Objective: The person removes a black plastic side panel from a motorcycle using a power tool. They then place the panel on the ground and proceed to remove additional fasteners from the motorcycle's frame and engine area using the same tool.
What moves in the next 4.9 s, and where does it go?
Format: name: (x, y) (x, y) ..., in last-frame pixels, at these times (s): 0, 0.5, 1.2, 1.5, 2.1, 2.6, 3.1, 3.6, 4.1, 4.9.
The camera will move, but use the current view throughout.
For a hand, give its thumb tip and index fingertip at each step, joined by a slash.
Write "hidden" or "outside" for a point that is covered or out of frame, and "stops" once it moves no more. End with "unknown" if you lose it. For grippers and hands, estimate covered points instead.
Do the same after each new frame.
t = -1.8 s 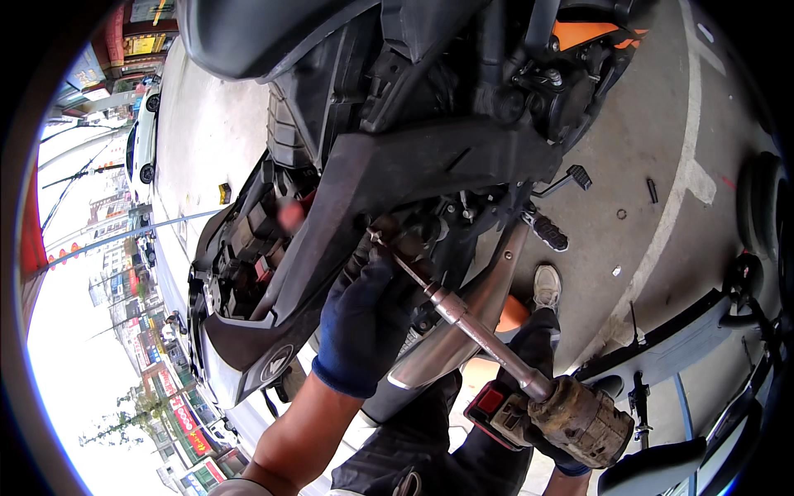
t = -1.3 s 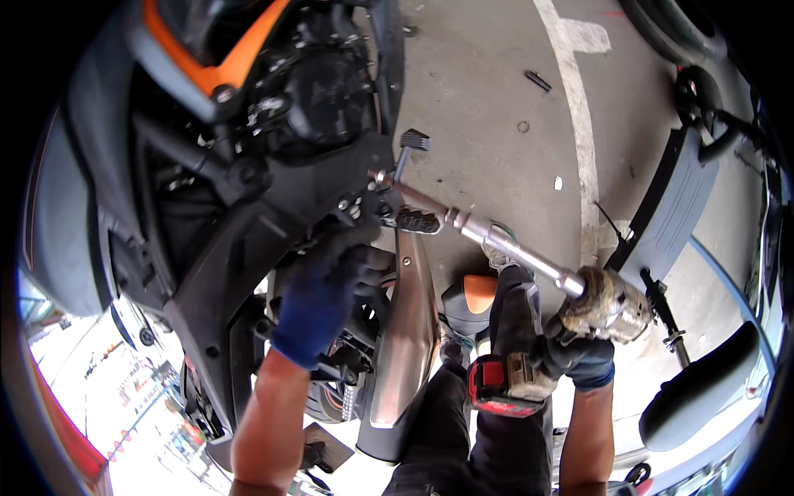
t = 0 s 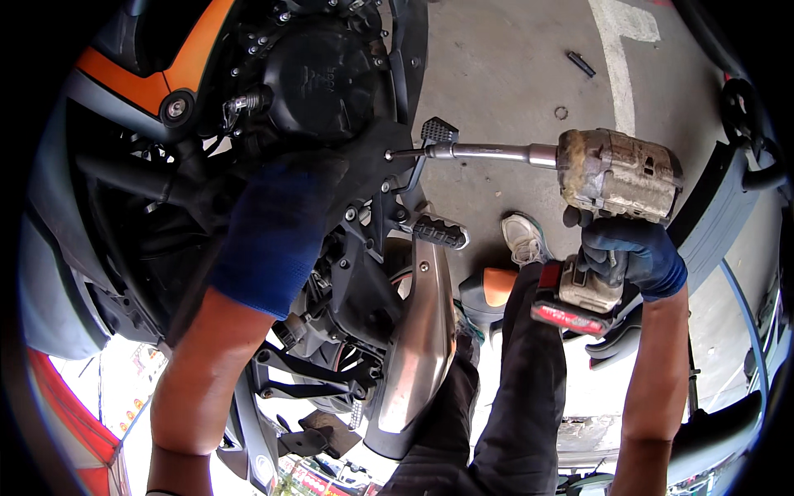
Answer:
cordless impact wrench with extension bit: (608, 186) (598, 206) (591, 220) (589, 212) (607, 204) (605, 396) (560, 437) (521, 412) (531, 431) (503, 417)
left hand: (312, 207)/(340, 165) (305, 204)/(339, 167) (427, 371)/(447, 353) (428, 352)/(437, 338) (369, 331)/(391, 308) (286, 387)/(316, 358) (254, 412)/(278, 394) (189, 386)/(159, 363) (209, 350)/(169, 324) (202, 348)/(164, 317)
right hand: (598, 237)/(580, 217) (584, 249)/(575, 230) (571, 255)/(568, 217) (576, 254)/(572, 210) (605, 245)/(603, 185) (610, 387)/(615, 374) (553, 426)/(559, 412) (511, 410)/(509, 405) (514, 410)/(502, 417) (480, 403)/(459, 411)

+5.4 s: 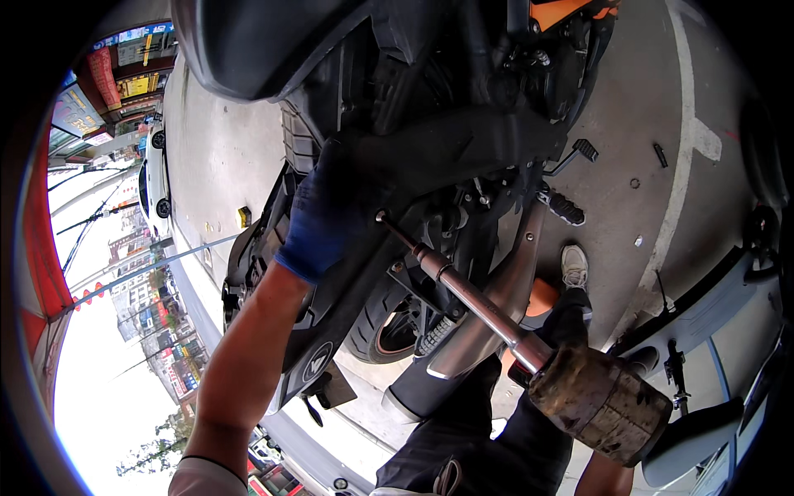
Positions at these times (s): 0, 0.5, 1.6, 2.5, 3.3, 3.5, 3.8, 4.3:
cordless impact wrench with extension bit: (586, 397) (591, 382) (605, 302) (514, 365) (538, 362) (538, 361) (538, 361) (573, 360)
left hand: (382, 189)/(369, 144) (388, 186)/(375, 152) (390, 179)/(361, 140) (399, 181)/(371, 144) (397, 178)/(370, 139) (391, 177)/(365, 136) (393, 178)/(366, 136) (397, 177)/(368, 140)
right hand: (632, 399)/(617, 352) (637, 379)/(598, 357) (578, 350)/(558, 323) (511, 382)/(489, 367) (521, 398)/(499, 383) (518, 396)/(502, 378) (517, 397)/(500, 382) (569, 396)/(582, 344)

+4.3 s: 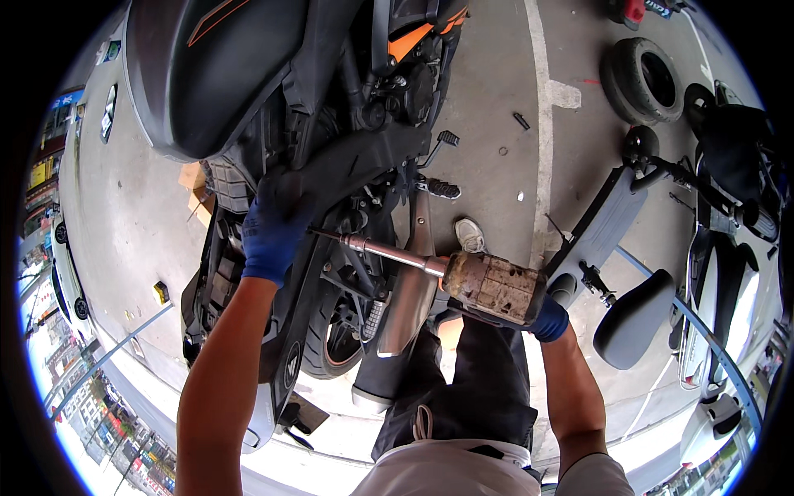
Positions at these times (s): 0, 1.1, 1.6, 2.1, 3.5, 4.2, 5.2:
cordless impact wrench with extension bit: (484, 286) (487, 281) (485, 276) (545, 252) hidden (240, 424) (134, 307)
left hand: (311, 197)/(282, 175) (312, 207)/(286, 193) (306, 211)/(282, 189) (449, 263)/(436, 250) (390, 474)/(385, 479) (248, 421)/(249, 422) (149, 305)/(143, 299)
right hand: (495, 314)/(485, 273) (487, 297)/(466, 272) (473, 290)/(453, 261) (543, 221)/(520, 231) (229, 401)/(217, 369) (237, 372)/(242, 366) (251, 349)/(267, 357)

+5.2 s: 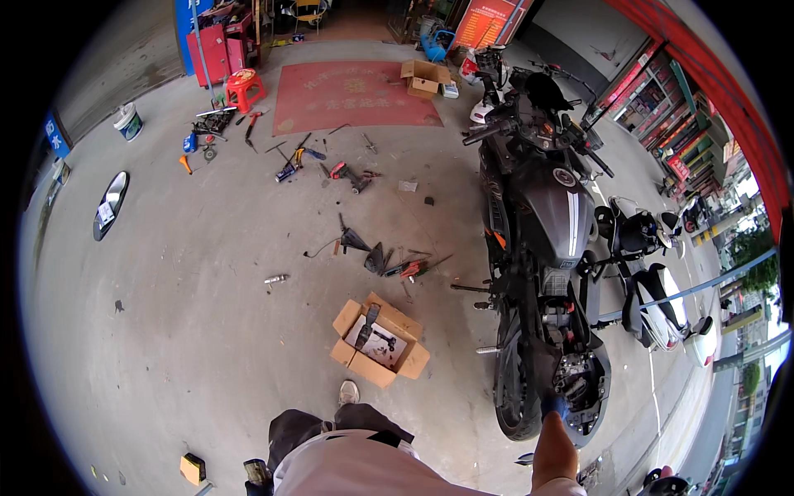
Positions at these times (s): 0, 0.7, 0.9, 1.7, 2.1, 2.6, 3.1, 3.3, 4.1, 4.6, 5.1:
cordless impact wrench with extension bit: (257, 474) (215, 300) (216, 266) (212, 259) (259, 226) (344, 213) (350, 211) stops
black triangular panel with mesh insert: (375, 259) (375, 259) (375, 259) (375, 259) (375, 259) (375, 259) (371, 249) (396, 224) (493, 178) (500, 161) (505, 162)
left hand: (273, 473)/(253, 467) (214, 307)/(205, 290) (216, 270)/(208, 257) (225, 264)/(220, 257) (267, 218)/(263, 208) (343, 200)/(351, 189) (355, 198)/(358, 188) (368, 210)/(361, 212) (479, 183)/(476, 191) (500, 162)/(508, 172) (496, 176)/(517, 172)
right hand: (540, 392)/(547, 393) (372, 453)/(367, 461) (356, 438)/(352, 445) (365, 417)/(360, 420) (347, 343)/(343, 346) (353, 268)/(365, 277) (376, 265)/(372, 267) (389, 244)/(395, 242) (486, 189)/(488, 194) (483, 171)/(492, 165) (507, 173)/(506, 178)

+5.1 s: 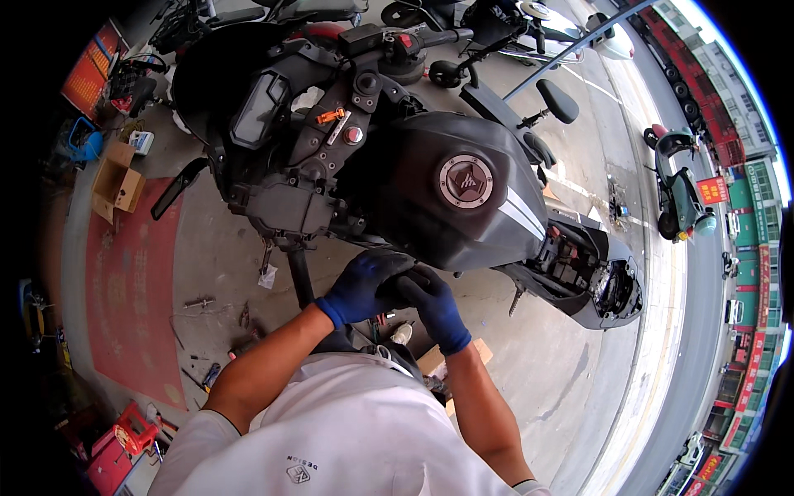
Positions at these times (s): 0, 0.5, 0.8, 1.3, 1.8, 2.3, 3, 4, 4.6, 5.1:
black triangular panel with mesh insert: (395, 288) (379, 251) (367, 235) (377, 232) (373, 229) (377, 232) (383, 230) (366, 244) (362, 251) (366, 246)
left hand: (400, 297)/(411, 257) (360, 264)/(361, 256) (337, 242)/(340, 236) (350, 223)/(350, 219) (355, 232)/(340, 225) (345, 217)/(354, 220) (352, 206)/(363, 212) (357, 211)/(367, 220) (344, 218)/(360, 220) (353, 223)/(364, 224)
right hand: (407, 282)/(402, 271) (418, 271)/(408, 263) (425, 285)/(419, 284) (445, 336)/(439, 336) (407, 246)/(394, 253) (417, 251)/(404, 255) (419, 262)/(408, 266) (525, 220)/(529, 210) (530, 228)/(534, 214) (531, 226)/(534, 213)

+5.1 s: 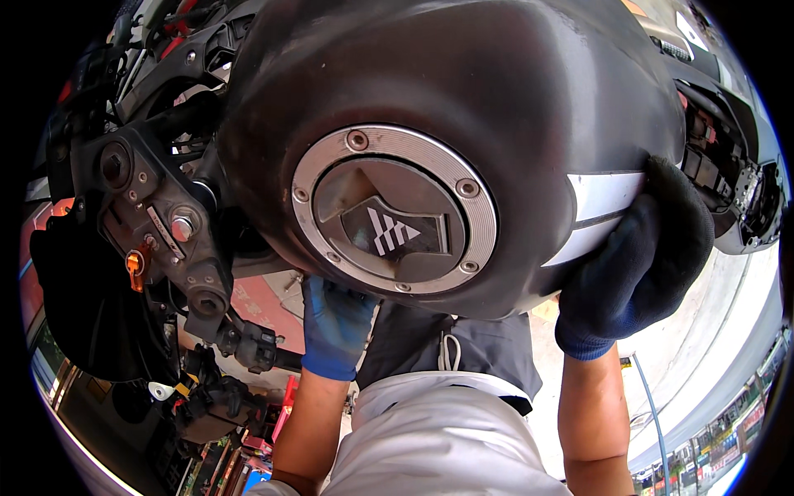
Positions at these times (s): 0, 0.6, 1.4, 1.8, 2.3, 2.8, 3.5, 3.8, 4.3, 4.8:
black triangular panel with mesh insert: (347, 284) (386, 228) (347, 188) (341, 187) (345, 192) (339, 188) (334, 193) (333, 195) (331, 197) hidden
left hand: (309, 270)/(332, 242) (338, 250)/(358, 233) (320, 240)/(318, 204) (326, 229)/(320, 201) (353, 226)/(334, 201) (334, 230)/(311, 196) (346, 247)/(373, 210) (388, 251)/(408, 226) (437, 286)/(446, 281) (444, 305)/(442, 303)
right hand: (656, 213)/(666, 165) (662, 185)/(658, 144) (649, 84)/(665, 31) (324, 207)/(284, 180) (324, 222)/(287, 223) (335, 202)/(298, 198) (383, 183)/(355, 160) (349, 255)/(296, 230) (550, 381)/(548, 382) (528, 303)/(527, 300)

